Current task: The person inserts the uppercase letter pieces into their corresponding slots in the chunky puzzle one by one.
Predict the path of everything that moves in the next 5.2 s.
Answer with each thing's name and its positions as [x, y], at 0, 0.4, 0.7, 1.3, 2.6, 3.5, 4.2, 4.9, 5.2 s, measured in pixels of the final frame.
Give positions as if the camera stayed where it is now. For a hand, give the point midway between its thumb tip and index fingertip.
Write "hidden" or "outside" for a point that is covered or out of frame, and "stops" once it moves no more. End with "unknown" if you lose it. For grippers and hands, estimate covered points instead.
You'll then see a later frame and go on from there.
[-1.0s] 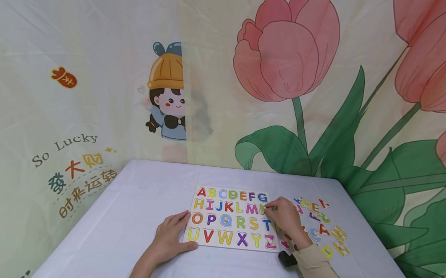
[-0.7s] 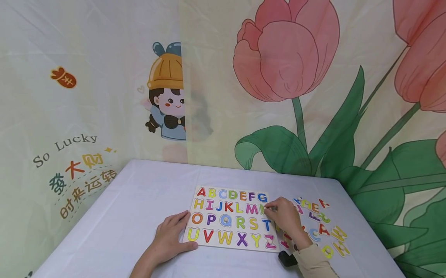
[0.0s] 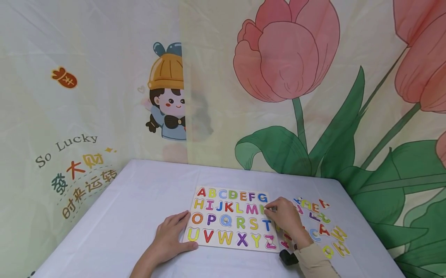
yellow letter S piece: hidden [279, 212] [278, 212] [277, 210] [277, 204] [278, 204] [262, 202] [254, 220] [253, 223]
right hand: [264, 211] [275, 207] [277, 212] [277, 210] [278, 204] [276, 205] [260, 203] [254, 221] [253, 224]

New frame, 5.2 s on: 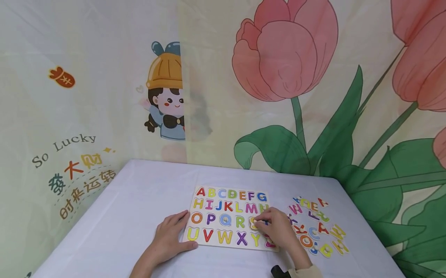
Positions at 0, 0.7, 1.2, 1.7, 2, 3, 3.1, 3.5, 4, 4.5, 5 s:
pink letter M piece: [295, 208] [295, 208] [295, 208] [295, 208] [295, 208] [295, 208] [295, 208] [295, 208] [295, 209] [291, 206] [287, 206]
right hand: [252, 223] [252, 222] [251, 222] [251, 221] [251, 222] [266, 214] [274, 210] [295, 209] [295, 210] [291, 207] [287, 207]

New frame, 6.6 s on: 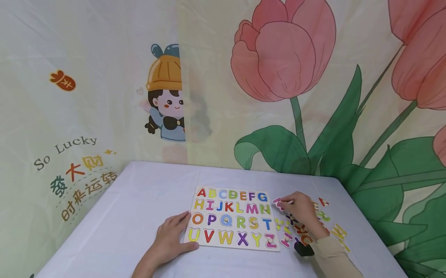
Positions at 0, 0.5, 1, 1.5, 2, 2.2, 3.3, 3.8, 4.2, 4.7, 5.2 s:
pink letter M piece: [279, 203] [263, 204] [253, 208] stops
right hand: [279, 204] [261, 205] [252, 208] [250, 207] [249, 207] [248, 208] [254, 206] [272, 218] [276, 224] stops

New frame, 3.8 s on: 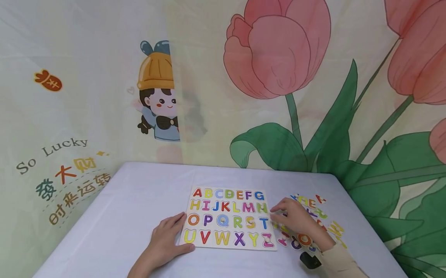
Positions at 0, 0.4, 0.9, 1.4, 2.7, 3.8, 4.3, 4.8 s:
yellow letter Y piece: [276, 224] [276, 222] [275, 221] [274, 219] [253, 237] stops
right hand: [269, 217] [273, 223] [274, 225] [272, 224] [250, 242] [265, 228] [286, 218] [286, 218]

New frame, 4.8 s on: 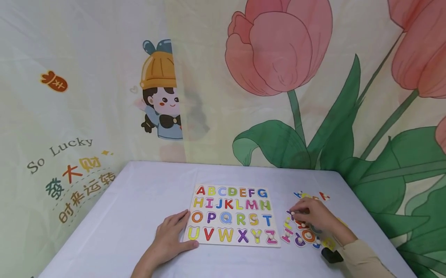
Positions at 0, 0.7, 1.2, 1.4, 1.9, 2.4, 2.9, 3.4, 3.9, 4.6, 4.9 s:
purple letter X piece: [292, 214] [289, 214] [274, 218] [266, 221] [247, 230] [242, 234] stops
right hand: [290, 216] [289, 214] [274, 218] [264, 222] [245, 231] [240, 236] [238, 237] [238, 238] [238, 236] [281, 221] [286, 223]

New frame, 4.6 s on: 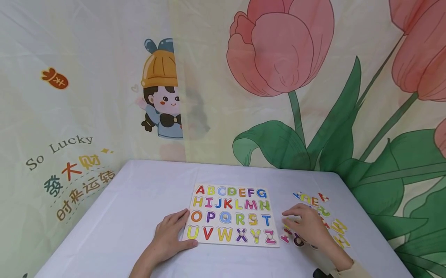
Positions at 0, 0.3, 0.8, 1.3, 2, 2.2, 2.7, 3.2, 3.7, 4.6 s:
yellow-green letter L piece: [286, 225] [286, 225] [287, 224] [282, 221] [263, 209] [254, 207] [242, 204] [238, 204] stops
right hand: [280, 221] [286, 223] [285, 225] [280, 221] [260, 212] [252, 209] [241, 204] [236, 205] [234, 205] [248, 202]

